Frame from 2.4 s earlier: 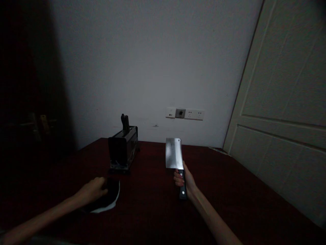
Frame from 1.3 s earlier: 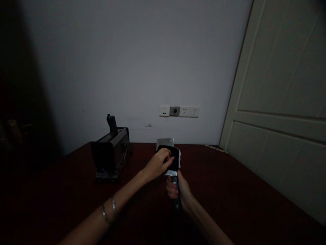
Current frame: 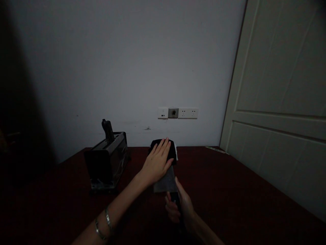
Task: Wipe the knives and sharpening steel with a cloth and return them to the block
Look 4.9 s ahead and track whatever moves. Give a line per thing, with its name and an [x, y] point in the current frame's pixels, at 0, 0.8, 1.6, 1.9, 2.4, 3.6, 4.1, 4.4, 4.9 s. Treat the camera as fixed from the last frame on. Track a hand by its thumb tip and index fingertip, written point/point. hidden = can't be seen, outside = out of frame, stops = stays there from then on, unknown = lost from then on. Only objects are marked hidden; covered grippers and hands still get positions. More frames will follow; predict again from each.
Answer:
black and white cloth: [165, 151] [165, 154] [163, 154] [171, 163] [165, 157] [159, 154] [166, 161] [164, 164] [160, 157]
left hand: [172, 160]/[172, 143] [173, 162]/[173, 146] [171, 162]/[170, 146] [178, 172]/[178, 155] [173, 166]/[173, 150] [167, 164]/[168, 148] [171, 172]/[174, 154] [167, 174]/[175, 160] [171, 166]/[170, 150]

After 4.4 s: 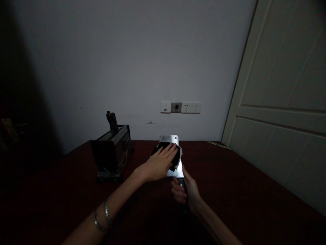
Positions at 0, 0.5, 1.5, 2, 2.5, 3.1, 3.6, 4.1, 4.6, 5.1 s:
black and white cloth: [168, 154] [164, 147] [167, 154] [164, 150] [160, 145] [166, 154] [167, 154] [171, 158] stops
left hand: [170, 164]/[178, 150] [174, 156]/[174, 142] [171, 166]/[181, 157] [169, 159]/[175, 147] [167, 154]/[172, 141] [169, 168]/[181, 156] [171, 166]/[180, 153] [177, 172]/[184, 152] [178, 172]/[176, 147] [180, 169]/[177, 144]

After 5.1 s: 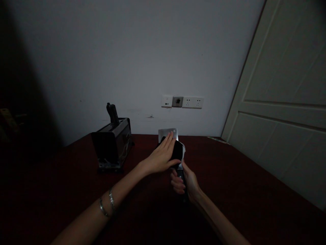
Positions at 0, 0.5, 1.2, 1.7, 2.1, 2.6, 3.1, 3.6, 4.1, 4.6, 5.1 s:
steel cleaver with black handle: [173, 160] [170, 164] [170, 163] [166, 166] [170, 165] [176, 162] [165, 165] [175, 161] [164, 166] [173, 161] [173, 161]
black and white cloth: [173, 151] [173, 153] [175, 152] [163, 140] [170, 147] [171, 150] [157, 140] [173, 153] [160, 141] [173, 154] [173, 153]
left hand: [179, 161]/[177, 138] [180, 161]/[177, 140] [183, 161]/[181, 140] [173, 147]/[169, 130] [178, 156]/[177, 137] [178, 158]/[177, 140] [165, 143]/[162, 131] [182, 164]/[181, 145] [168, 145]/[165, 131] [180, 164]/[180, 144] [179, 167]/[179, 143]
right hand: [180, 159]/[177, 176] [177, 162]/[174, 180] [176, 166]/[175, 180] [174, 163]/[172, 183] [177, 161]/[174, 178] [181, 158]/[178, 174] [173, 162]/[172, 181] [180, 159]/[179, 174] [172, 165]/[171, 183] [179, 159]/[177, 174] [178, 161]/[177, 175]

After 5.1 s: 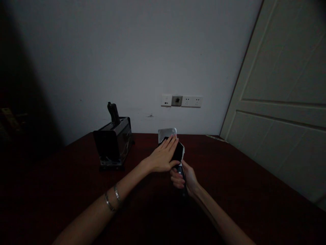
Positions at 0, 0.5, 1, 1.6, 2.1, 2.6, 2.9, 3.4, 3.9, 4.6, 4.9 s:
steel cleaver with black handle: [173, 158] [168, 162] [170, 159] [172, 157] [174, 158] [169, 161] [163, 166] [171, 160] [164, 162] [165, 160] [169, 157]
black and white cloth: [173, 150] [165, 135] [160, 134] [162, 139] [164, 144] [159, 141] [157, 143] [168, 153] [140, 147] [127, 145] [144, 151]
left hand: [179, 163]/[179, 140] [169, 146]/[166, 129] [167, 143]/[163, 128] [167, 148]/[167, 132] [170, 153]/[173, 136] [167, 150]/[168, 134] [167, 151]/[169, 135] [177, 164]/[180, 142] [160, 142]/[161, 130] [144, 132]/[145, 134] [153, 145]/[154, 143]
right hand: [178, 158]/[177, 171] [175, 159]/[173, 177] [176, 158]/[175, 174] [179, 155]/[177, 171] [180, 155]/[178, 170] [175, 158]/[174, 175] [170, 162]/[170, 179] [176, 159]/[174, 173] [172, 161]/[171, 179] [174, 159]/[172, 177] [179, 155]/[176, 173]

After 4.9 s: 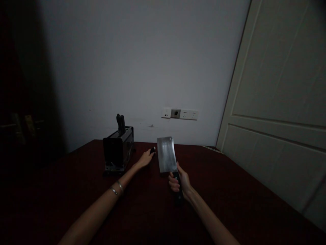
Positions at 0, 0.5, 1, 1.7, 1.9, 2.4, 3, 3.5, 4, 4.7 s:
steel cleaver with black handle: [169, 163] [173, 161] [173, 159] [165, 153] [166, 153] [166, 153] [163, 152] [152, 149] [152, 149] [152, 154]
black and white cloth: [152, 151] [150, 164] [146, 186] [146, 186] [146, 186] [146, 186] [146, 186] [146, 186] [152, 181] [152, 181]
right hand: [177, 161]/[174, 177] [179, 160]/[176, 174] [180, 158]/[175, 171] [172, 152]/[165, 162] [172, 153]/[165, 163] [170, 156]/[160, 165] [167, 156]/[156, 163] [166, 160]/[162, 162] [157, 175]/[157, 169] [156, 176]/[155, 171]

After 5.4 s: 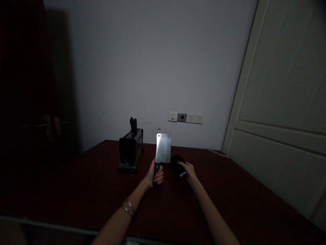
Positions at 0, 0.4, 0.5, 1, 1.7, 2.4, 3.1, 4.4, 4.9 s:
steel cleaver with black handle: [162, 155] [163, 157] [163, 157] [163, 158] [163, 155] [161, 151] [165, 152] [161, 148] [164, 150]
black and white cloth: [178, 165] [175, 137] [168, 132] [159, 143] [158, 156] [158, 152] [165, 152] [150, 150] [151, 153]
right hand: [178, 162]/[179, 163] [179, 139]/[181, 134] [172, 138]/[171, 130] [161, 152]/[160, 140] [164, 160]/[156, 153] [161, 159]/[156, 151] [171, 157]/[163, 150] [163, 154]/[154, 150] [165, 157]/[156, 151]

